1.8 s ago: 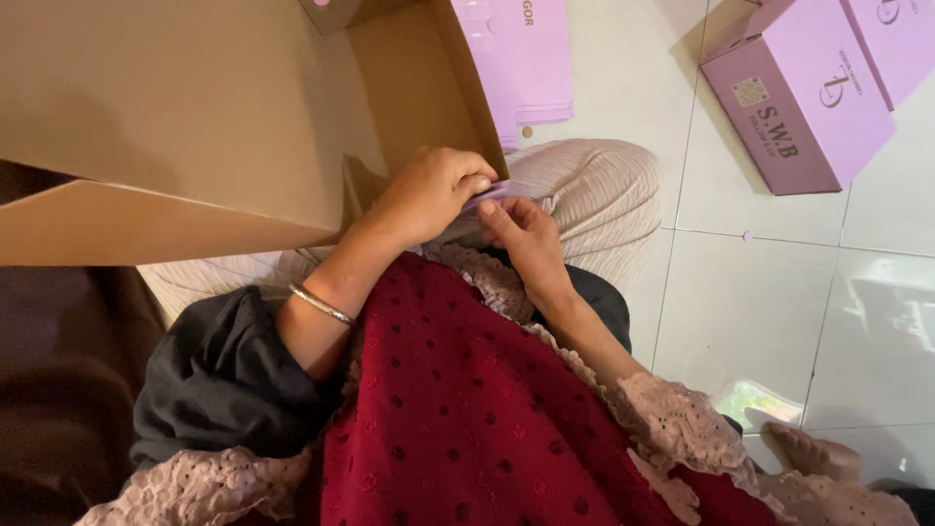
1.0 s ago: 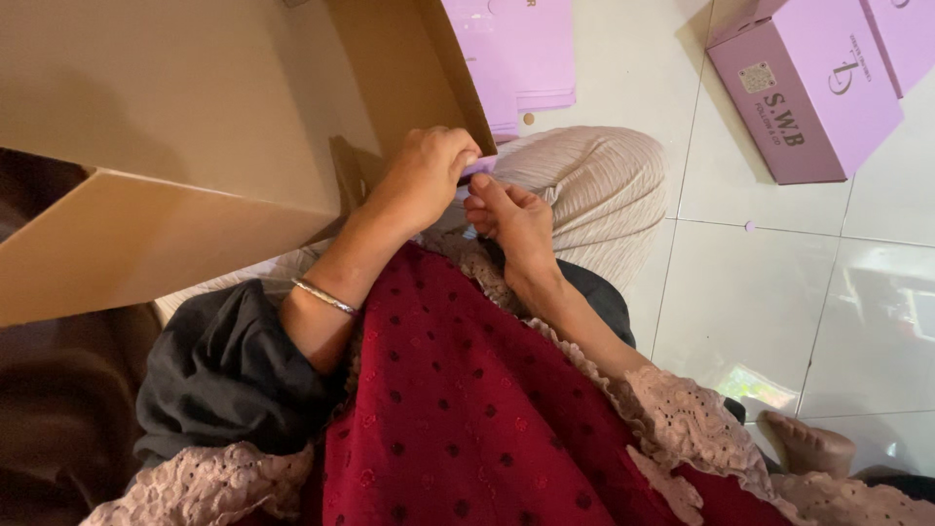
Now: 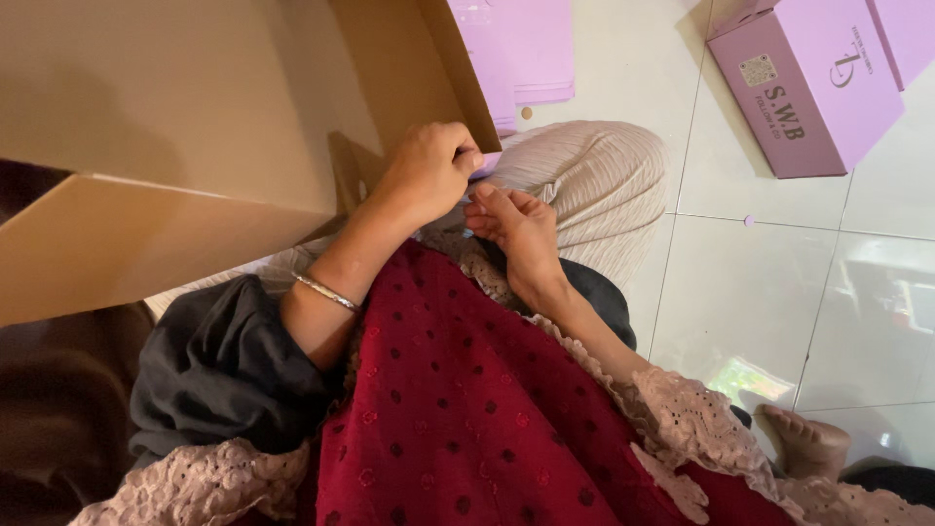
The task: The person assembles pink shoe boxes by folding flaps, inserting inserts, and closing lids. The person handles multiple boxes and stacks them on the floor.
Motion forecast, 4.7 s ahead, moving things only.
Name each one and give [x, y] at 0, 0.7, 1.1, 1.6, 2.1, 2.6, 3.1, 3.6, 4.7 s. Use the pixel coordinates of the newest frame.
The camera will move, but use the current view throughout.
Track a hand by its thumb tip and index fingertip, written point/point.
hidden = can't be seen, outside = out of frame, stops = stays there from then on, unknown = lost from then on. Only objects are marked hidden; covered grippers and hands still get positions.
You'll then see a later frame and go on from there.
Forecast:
pink cardboard shoe box with brown interior: [304, 102] [311, 123] [324, 122] [332, 126] [333, 135] [338, 134] [339, 134] [342, 132] [345, 128]
left hand: [479, 155]/[472, 156] [489, 156]/[480, 160] [487, 168]/[479, 176] [499, 159]/[490, 168] [499, 174]/[495, 190] [496, 172]/[494, 175] [505, 181]/[497, 181] [504, 172]/[501, 180] [511, 178]/[513, 190]
right hand: [487, 190]/[476, 197] [506, 204]/[500, 200] [509, 217]/[505, 209] [516, 208]/[512, 200] [518, 211]/[514, 213] [512, 212]/[507, 218] [511, 207]/[512, 220] [514, 196]/[554, 179] [523, 202]/[522, 202]

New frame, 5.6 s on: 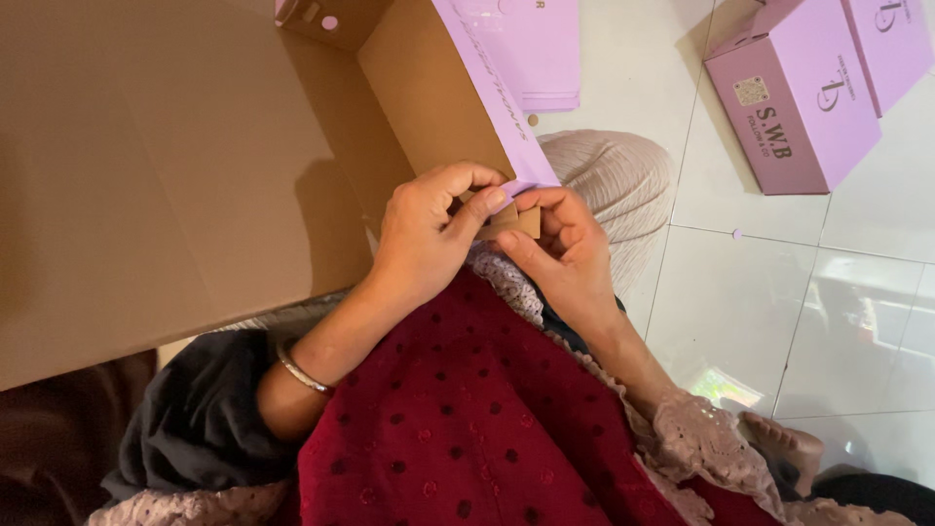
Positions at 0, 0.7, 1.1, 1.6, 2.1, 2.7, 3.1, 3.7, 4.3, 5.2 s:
pink cardboard shoe box with brown interior: [333, 139] [345, 139] [344, 143] [345, 145] [347, 144] [389, 112] [393, 117] [420, 125] [458, 122] [455, 105]
left hand: [497, 191]/[498, 184] [497, 185]/[495, 183] [497, 192]/[501, 193] [494, 193]/[500, 188] [502, 190]/[503, 180] [504, 265]/[518, 244] [495, 277]/[505, 268] [491, 317]/[514, 297] [451, 287]/[459, 276] [450, 281]/[450, 270]
right hand: [506, 236]/[515, 203] [513, 222]/[524, 197] [519, 217]/[521, 198] [518, 206]/[521, 197] [511, 198]/[528, 185] [499, 206]/[484, 205] [494, 255]/[507, 249] [507, 290]/[514, 280] [484, 291]/[485, 270] [459, 289]/[454, 245]

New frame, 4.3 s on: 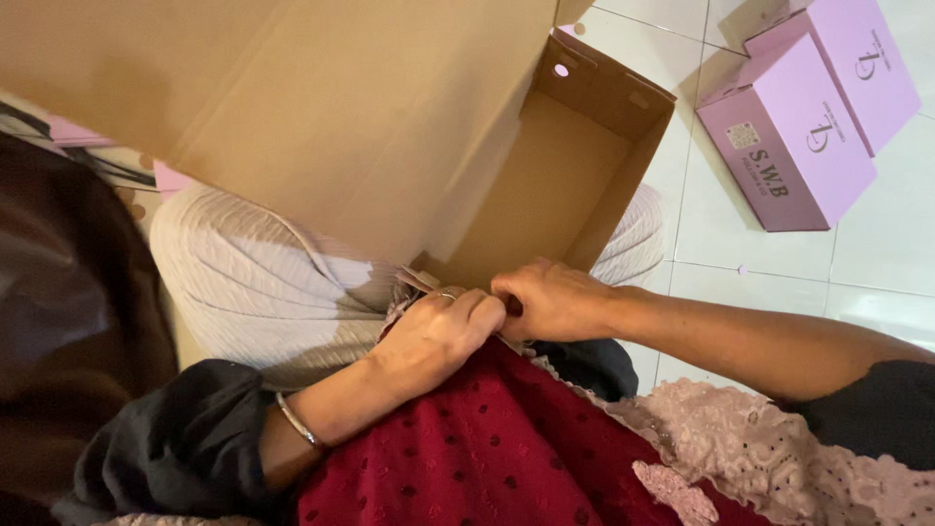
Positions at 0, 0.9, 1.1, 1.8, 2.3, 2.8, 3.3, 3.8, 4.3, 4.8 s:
pink cardboard shoe box with brown interior: [482, 168] [479, 153] [456, 156] outside [431, 18] [437, 31] [434, 25] [437, 9] outside outside
left hand: [475, 327]/[483, 316] [474, 321]/[473, 310] [462, 321]/[473, 319] [326, 46]/[334, 56] [289, 11]/[307, 16] [305, 16]/outside [292, 24]/[287, 12] [293, 17]/[285, 22] outside outside
right hand: [508, 332]/[509, 311] [483, 330]/[478, 285] [499, 261]/[502, 240] outside [553, 35]/[567, 47] [567, 46]/[578, 62] [567, 39]/[565, 49] outside/[611, 5] [613, 3]/[609, 15] outside

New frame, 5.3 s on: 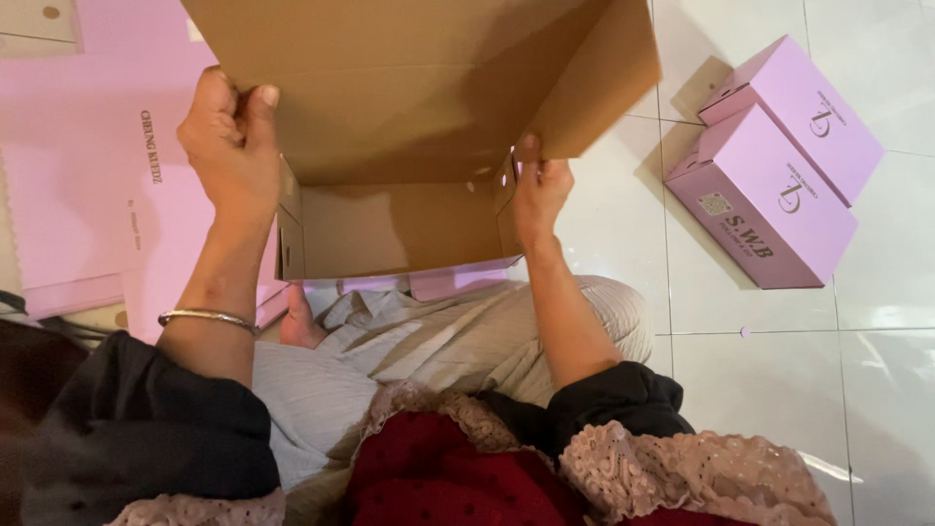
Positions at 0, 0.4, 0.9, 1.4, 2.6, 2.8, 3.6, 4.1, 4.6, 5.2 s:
pink cardboard shoe box with brown interior: [402, 168] [420, 161] [419, 159] [417, 167] [402, 172] [392, 142] [363, 168] [359, 200] [352, 252] [329, 266]
left hand: [263, 85]/[255, 88] [145, 59]/[226, 49] [284, 102]/[243, 67] [297, 127]/[247, 68] [288, 173]/[277, 155] [302, 158]/[256, 124] [389, 235]/[394, 179] [352, 235]/[357, 215] [337, 246]/[322, 257] [327, 284]/[282, 306]
right hand: [534, 138]/[528, 159] [610, 134]/[605, 112] [627, 132]/[631, 107] [590, 135]/[581, 122] [565, 170]/[575, 150] [540, 160]/[542, 146] [485, 181]/[489, 158] [540, 164]/[517, 160] [495, 204]/[533, 141] [467, 162]/[471, 131]

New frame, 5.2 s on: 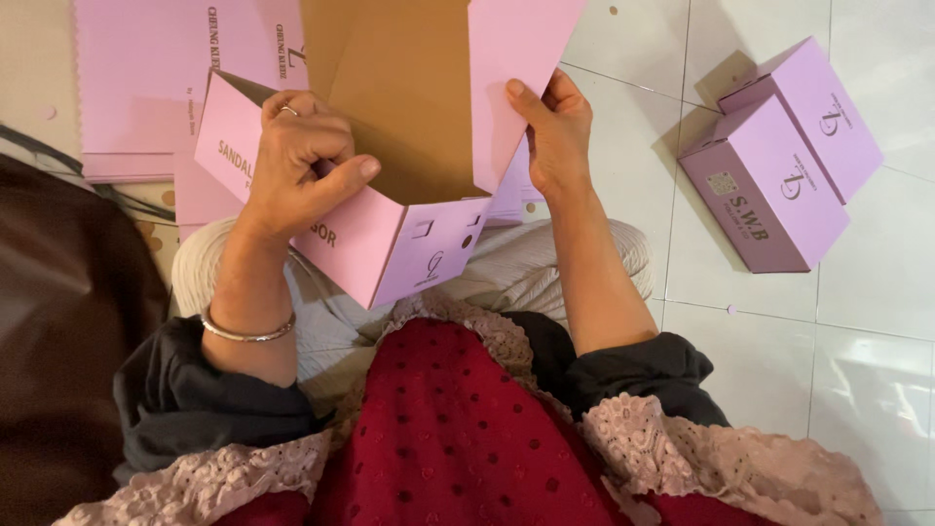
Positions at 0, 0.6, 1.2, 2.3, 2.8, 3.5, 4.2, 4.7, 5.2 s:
pink cardboard shoe box with brown interior: [373, 161] [361, 149] [408, 113] [446, 105] [452, 86] [446, 102] [463, 80] [438, 62] [425, 44]
left hand: [375, 168]/[328, 185] [363, 141]/[347, 169] [476, 182]/[475, 174] [380, 75]/outside [320, 4]/outside [279, 7]/outside outside [298, 23]/outside [324, 40]/[327, 11]
right hand: [513, 85]/[519, 58] [470, 174]/[466, 131] [461, 181]/[552, 96] [526, 164]/[542, 121] [565, 172]/[576, 135] [753, 20]/outside [572, 113]/[549, 108] outside outside

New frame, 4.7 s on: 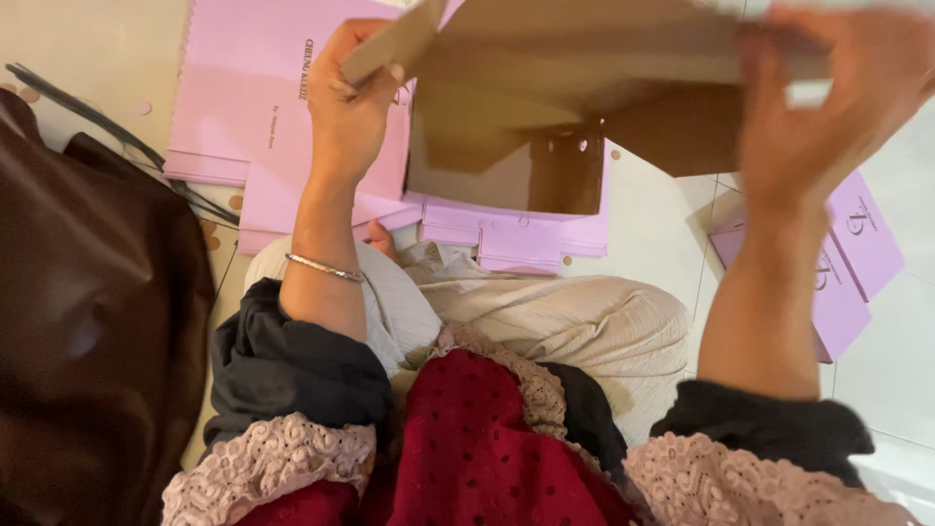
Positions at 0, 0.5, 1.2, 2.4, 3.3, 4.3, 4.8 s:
pink cardboard shoe box with brown interior: [519, 117] [509, 100] [514, 110] [542, 109] [498, 137] [474, 124] [467, 139]
left hand: [396, 65]/[398, 43] [415, 83]/[424, 59] [388, 84]/[401, 53] [413, 102]/[412, 84] [501, 123]/[516, 96] outside unknown
right hand: [761, 82]/[782, 61] [542, 23]/outside [480, 64]/[487, 45] [503, 131]/[489, 81] [577, 201]/[594, 188] [642, 141]/[643, 135] [615, 152]/[614, 120]

